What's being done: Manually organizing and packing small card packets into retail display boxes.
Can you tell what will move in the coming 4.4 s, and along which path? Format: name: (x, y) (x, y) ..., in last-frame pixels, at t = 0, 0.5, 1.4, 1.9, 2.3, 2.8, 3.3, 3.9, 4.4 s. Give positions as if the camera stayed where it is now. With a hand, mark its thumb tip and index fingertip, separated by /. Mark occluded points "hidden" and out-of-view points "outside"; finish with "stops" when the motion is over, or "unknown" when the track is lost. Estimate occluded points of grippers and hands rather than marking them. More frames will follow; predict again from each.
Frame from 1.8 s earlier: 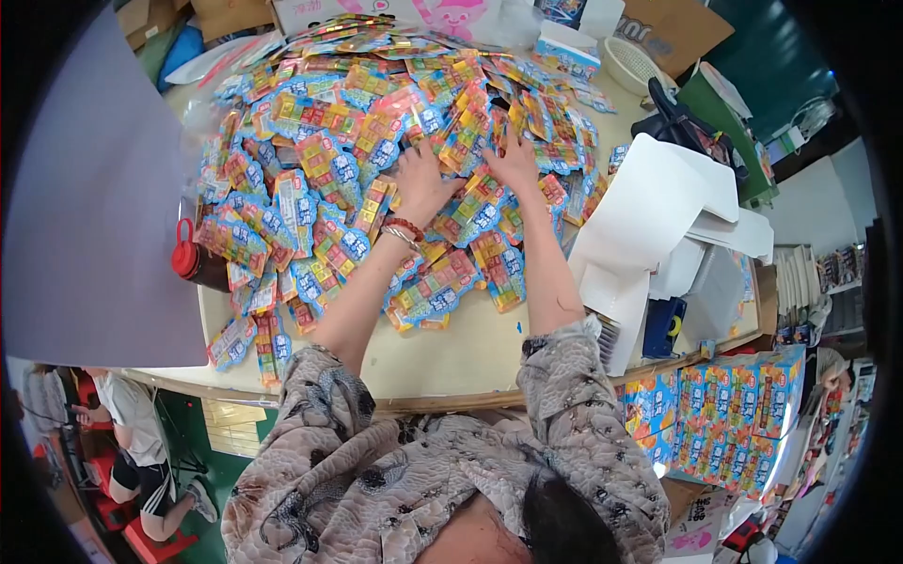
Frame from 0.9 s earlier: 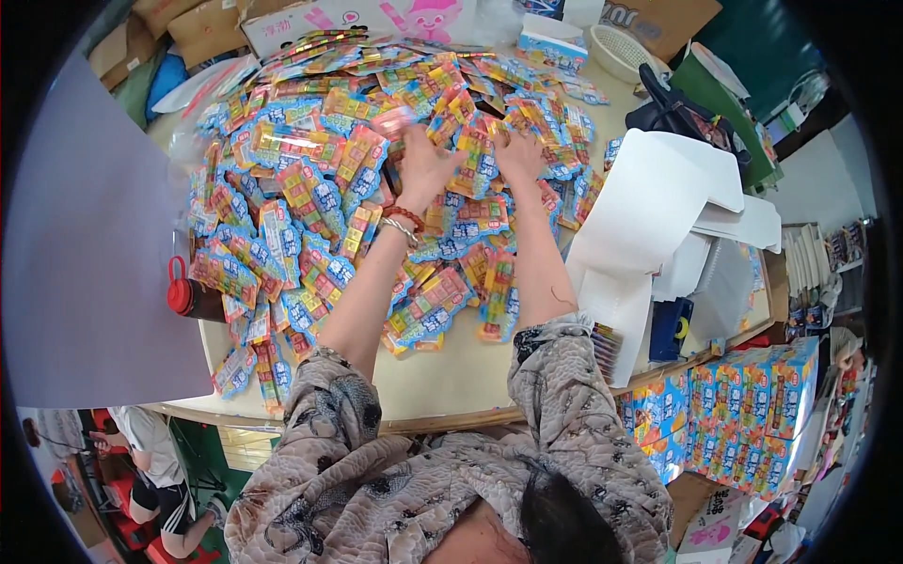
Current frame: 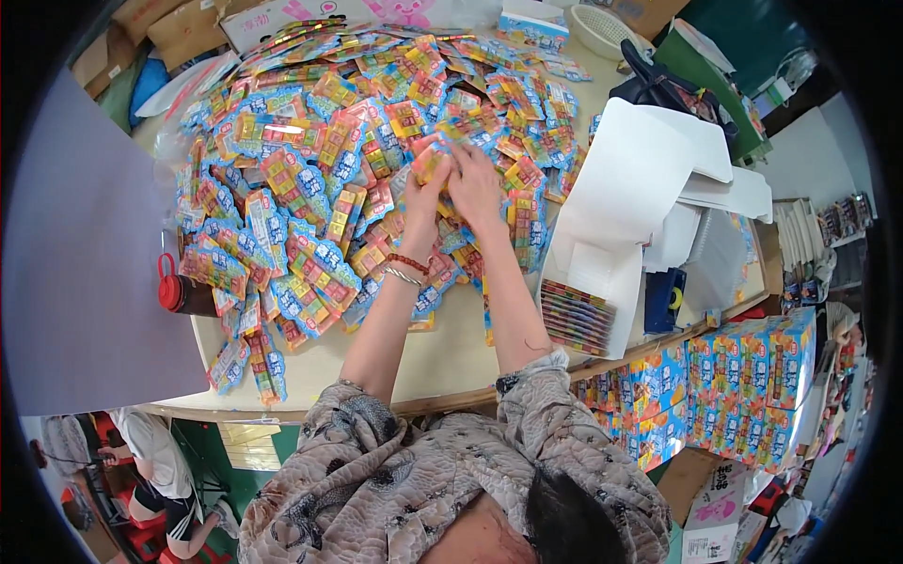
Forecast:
stack of colorful card packets: (435, 162) (427, 173) (421, 237) (403, 283) (408, 296) (387, 350) (406, 349) (418, 346) (396, 354)
left hand: (439, 160)/(430, 157) (443, 185)/(426, 169) (383, 235)/(400, 234) (403, 292)/(399, 275) (410, 320)/(406, 305) (393, 375)/(313, 329) (408, 372)/(358, 318) (405, 370)/(390, 337) (394, 369)/(361, 325)
right hand: (450, 160)/(455, 142) (467, 143)/(484, 155) (445, 235)/(448, 202) (432, 308)/(452, 254) (423, 345)/(421, 314) (425, 365)/(407, 333) (444, 350)/(430, 316) (515, 341)/(502, 316) (422, 324)/(411, 315)

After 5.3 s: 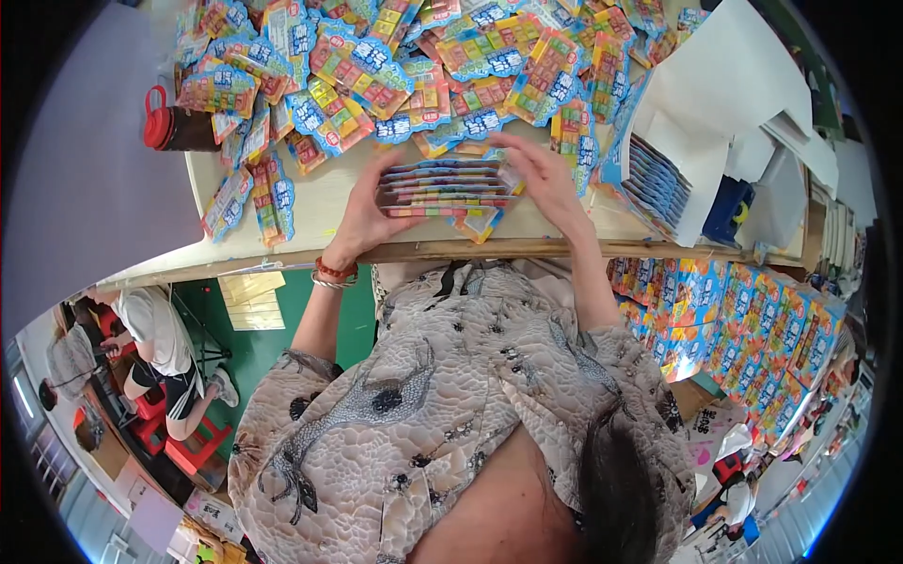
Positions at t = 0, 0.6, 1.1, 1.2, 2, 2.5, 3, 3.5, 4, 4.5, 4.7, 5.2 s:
stack of colorful card packets: (443, 188) (382, 193) (419, 213) (420, 211) (401, 203) (405, 204) (424, 203) (425, 202) (424, 205) (434, 200) (445, 195) (447, 197)
single colorful card packet: (478, 223) (515, 167) hidden hidden hidden hidden hidden hidden hidden hidden hidden hidden
left hand: (421, 215)/(394, 145) (367, 232)/(347, 180) (406, 235)/(378, 161) (406, 244)/(385, 174) (399, 245)/(340, 169) (396, 239)/(366, 180) (410, 239)/(390, 174) (410, 240)/(382, 158) (409, 243)/(385, 160) (427, 238)/(362, 142) (436, 238)/(368, 140) (435, 237)/(376, 143)
right hand: (502, 160)/(490, 152) (488, 228)/(500, 182) (471, 190)/(461, 185) (466, 169)/(461, 160) (405, 163)/(407, 157) (443, 130)/(453, 91) (497, 98)/(460, 80) (531, 82)/(564, 76) (460, 129)/(458, 123) (494, 192)/(493, 138) unknown

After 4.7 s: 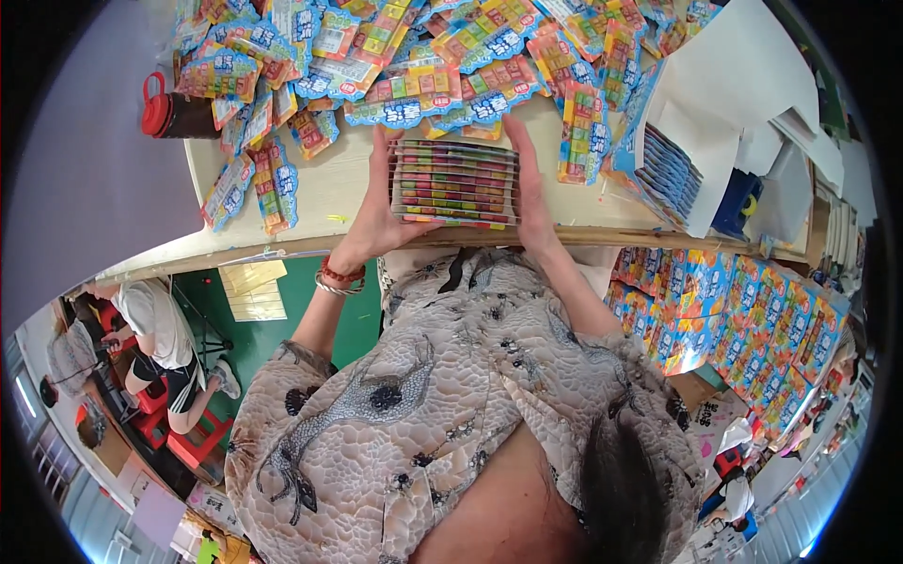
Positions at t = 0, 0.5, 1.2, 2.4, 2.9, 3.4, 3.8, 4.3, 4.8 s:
stack of colorful card packets: (454, 182) (456, 184) (459, 182) (455, 184) (543, 179) (692, 117) (671, 112) stops
left hand: (444, 226)/(376, 124) (443, 226)/(383, 128) (444, 226)/(382, 129) (435, 228)/(405, 141) (501, 205)/(516, 119) (659, 118)/(695, 68) (625, 116)/(673, 70) (654, 118)/(681, 82) (628, 109)/(661, 80)

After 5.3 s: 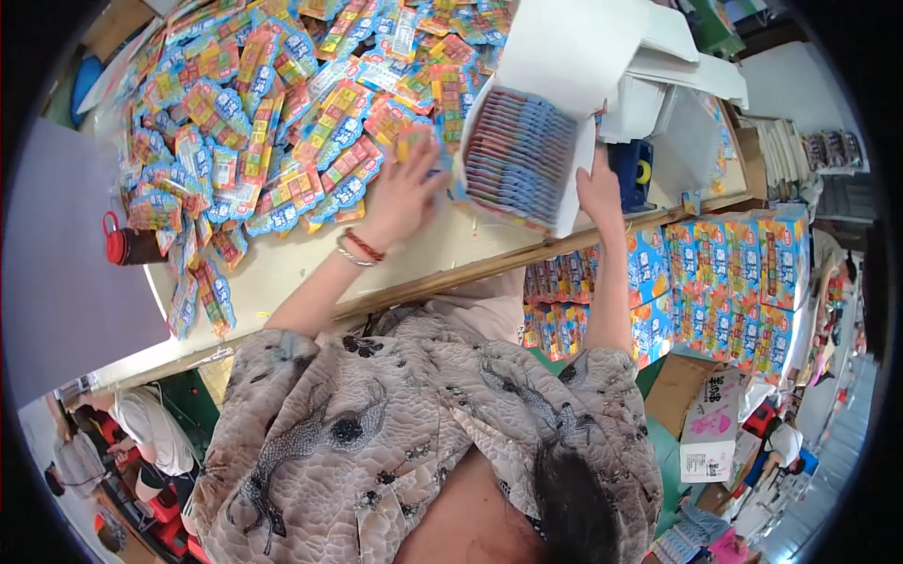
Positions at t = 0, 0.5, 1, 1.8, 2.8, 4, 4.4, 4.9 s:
left hand: (433, 199)/(446, 173) (449, 164)/(446, 135) (451, 185)/(467, 152) (463, 215)/(466, 176) (526, 248)/(539, 214) (493, 91)/(504, 83) (470, 159)/(481, 127) (460, 201)/(482, 153)
right hand: (578, 170)/(589, 146) (566, 146)/(574, 117) (519, 116)/(512, 108) (515, 103)/(517, 91) (540, 187)/(591, 149) (576, 138)/(571, 122) (563, 210)/(563, 181) (545, 234)/(555, 199)

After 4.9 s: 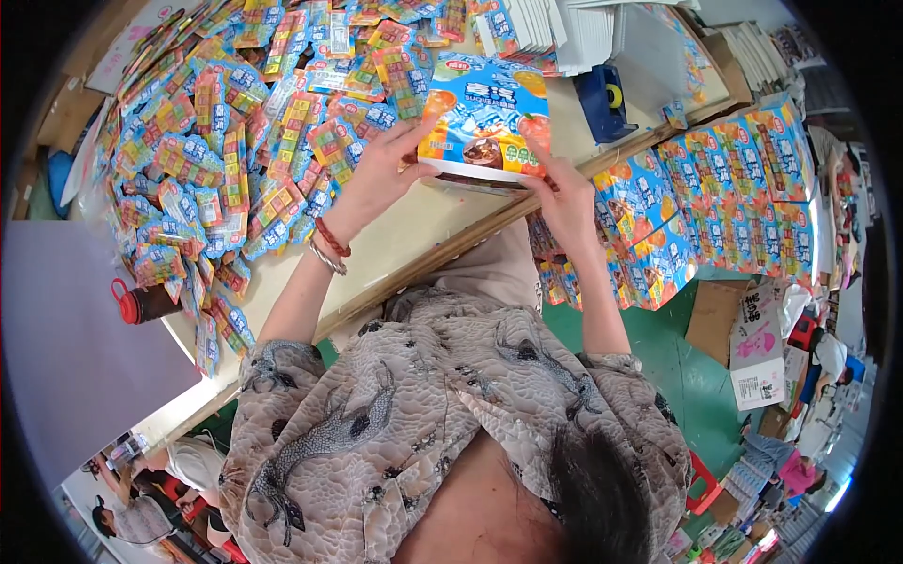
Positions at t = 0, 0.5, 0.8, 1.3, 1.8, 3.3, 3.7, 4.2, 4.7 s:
left hand: (435, 172)/(441, 120) (427, 180)/(436, 158) (454, 193)/(475, 168) (467, 187)/(489, 172) unknown
right hand: (530, 182)/(529, 144) (528, 190)/(520, 167) (518, 198)/(517, 173) (565, 164)/(571, 149) (639, 118)/(636, 122) (505, 184)/(496, 186) (506, 185)/(495, 186) (504, 193)/(525, 184) (577, 128)/(560, 134)

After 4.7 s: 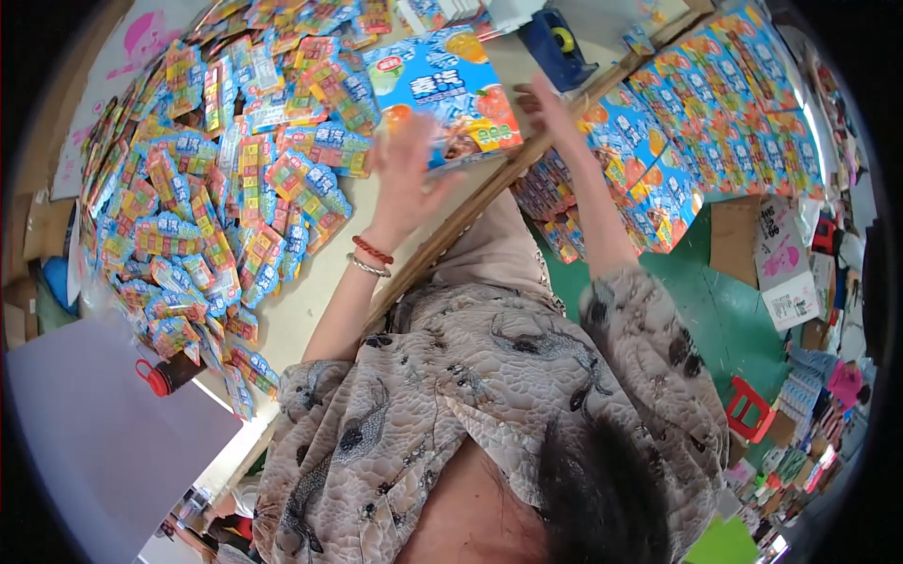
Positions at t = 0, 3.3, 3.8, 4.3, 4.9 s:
blue printed display box with lid: hidden outside (395, 31) (449, 130) (451, 92)
right hand: (529, 79)/(516, 90) (418, 13)/outside (435, 107)/(428, 93) (444, 107)/(456, 85) (529, 68)/(535, 51)

